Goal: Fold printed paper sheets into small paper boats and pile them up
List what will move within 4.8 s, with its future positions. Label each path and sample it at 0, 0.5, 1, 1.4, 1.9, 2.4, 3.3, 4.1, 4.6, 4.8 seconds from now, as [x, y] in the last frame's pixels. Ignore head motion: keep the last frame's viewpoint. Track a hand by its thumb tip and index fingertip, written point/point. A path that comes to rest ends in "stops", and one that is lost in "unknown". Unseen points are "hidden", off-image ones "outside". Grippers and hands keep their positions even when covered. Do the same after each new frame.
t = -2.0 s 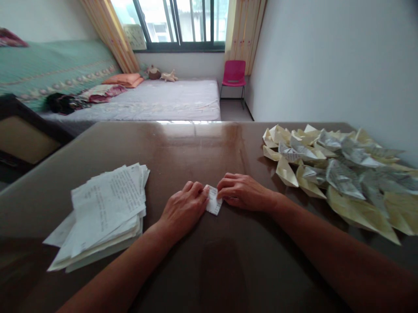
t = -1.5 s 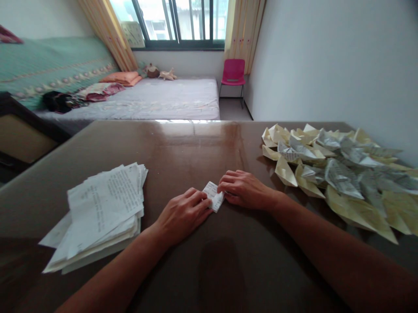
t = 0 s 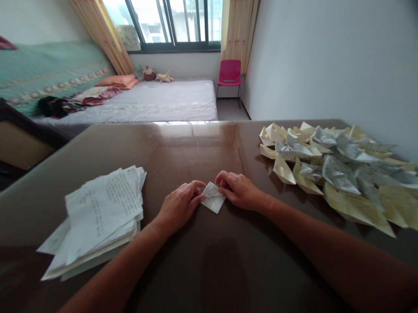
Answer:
left hand: [202, 195]/[204, 189] [203, 195]/[209, 187] [204, 206]/[213, 195] [206, 207]/[213, 197] [203, 206]/[204, 206] [200, 206]/[202, 207] [204, 198]/[201, 186] [204, 201]/[208, 196] [204, 199]/[210, 187] [204, 201]/[213, 191]
right hand: [222, 190]/[218, 186] [221, 190]/[218, 191] [221, 189]/[218, 190] [226, 182]/[219, 182] [238, 206]/[224, 194] [215, 198]/[217, 195] [217, 196]/[214, 195] [221, 199]/[218, 199] [219, 192]/[220, 192] [218, 192]/[220, 192]

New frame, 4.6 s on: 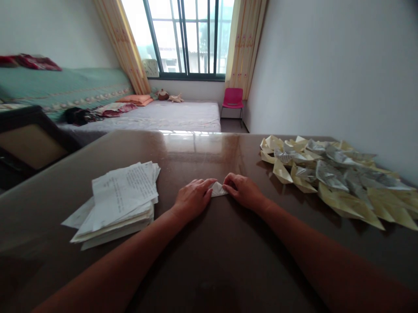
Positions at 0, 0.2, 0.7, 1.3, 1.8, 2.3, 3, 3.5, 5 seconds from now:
left hand: [211, 190]/[216, 181] [211, 191]/[219, 184] [213, 198]/[219, 194] [207, 200]/[206, 202] [207, 203]/[206, 206] [212, 198]/[208, 192] [215, 189]/[214, 180] [216, 183]/[211, 189] [217, 188]/[212, 187]
right hand: [224, 186]/[225, 186] [223, 185]/[225, 186] [227, 194]/[226, 197] [233, 191]/[231, 196] [235, 191]/[233, 195] [232, 187]/[227, 184] [227, 179]/[225, 183] [225, 180]/[222, 177] [220, 190]/[218, 186]

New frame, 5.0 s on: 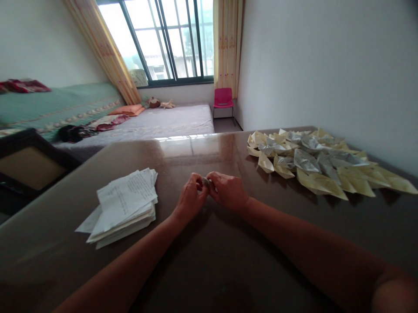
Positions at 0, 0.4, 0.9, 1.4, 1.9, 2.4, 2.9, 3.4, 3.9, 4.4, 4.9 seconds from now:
small folded white printed paper: [206, 183] [208, 185] [209, 192] [208, 191] [209, 191] stops
left hand: [207, 184]/[203, 184] [205, 188]/[204, 186] [202, 192]/[205, 189] [206, 195]/[203, 198] [204, 196]/[207, 194] [200, 204]/[205, 197] [208, 198]/[204, 196] [203, 190]/[200, 194] [205, 189]/[204, 189] [207, 191]/[204, 194] [204, 189]/[209, 183]
right hand: [210, 186]/[208, 183] [210, 187]/[209, 181] [215, 189]/[211, 187] [213, 194]/[214, 194] [211, 193]/[207, 188] [217, 203]/[215, 203] [215, 198]/[210, 188] [212, 186]/[214, 187] [210, 187]/[212, 185] [212, 189]/[216, 188] [208, 189]/[211, 189]

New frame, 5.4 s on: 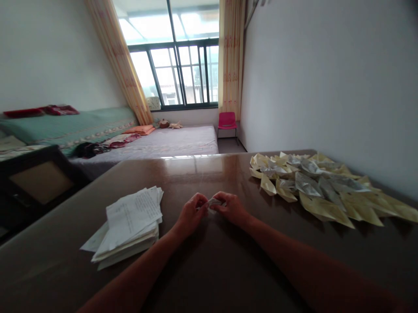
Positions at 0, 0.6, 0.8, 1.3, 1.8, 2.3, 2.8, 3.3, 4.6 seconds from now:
left hand: [209, 204]/[207, 205] [210, 209]/[213, 208] [209, 209]/[211, 211] [208, 213]/[212, 215] [214, 218]/[213, 222] [209, 219]/[210, 219] [208, 210]/[209, 207] [208, 211]/[208, 213] [203, 212]/[197, 204]
right hand: [211, 207]/[212, 204] [215, 206]/[219, 208] [214, 209]/[218, 211] [221, 209]/[217, 213] [221, 216]/[216, 216] [219, 215]/[217, 215] [216, 207]/[216, 207] [216, 207]/[216, 209] [220, 200]/[218, 199]

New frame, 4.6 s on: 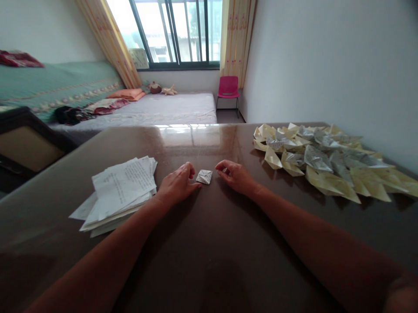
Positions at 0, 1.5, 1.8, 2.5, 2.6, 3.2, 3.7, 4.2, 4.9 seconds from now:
small folded white printed paper: [204, 177] [211, 172] [211, 171] [210, 178] [210, 177] [205, 173] [212, 176] [214, 173] [207, 170]
left hand: [200, 184]/[194, 176] [209, 175]/[207, 175] [208, 172]/[210, 170] [207, 175]/[207, 177] [208, 174]/[207, 178] [207, 171]/[204, 177] [211, 176]/[210, 178] [216, 186]/[211, 171] [210, 179]/[207, 162]

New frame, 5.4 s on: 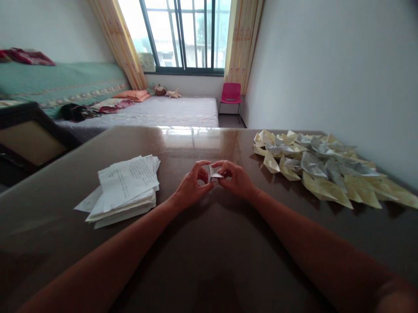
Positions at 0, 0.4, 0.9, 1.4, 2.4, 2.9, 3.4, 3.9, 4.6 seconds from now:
small folded white printed paper: [214, 173] [217, 173] [209, 172] [209, 172] [209, 171] [206, 174] [209, 181] [214, 175] [213, 170]
left hand: [215, 184]/[211, 165] [217, 185]/[215, 169] [208, 171]/[208, 175] [215, 181]/[207, 173] [209, 171]/[211, 173] [206, 172]/[209, 175] [210, 177]/[206, 185] [212, 178]/[210, 176] [205, 172]/[203, 171]
right hand: [217, 180]/[221, 178] [214, 178]/[222, 178] [223, 164]/[216, 175] [213, 179]/[212, 166] [212, 180]/[211, 164] [212, 180]/[213, 160] [214, 179]/[209, 167] [214, 175]/[218, 173] [220, 167]/[218, 169]

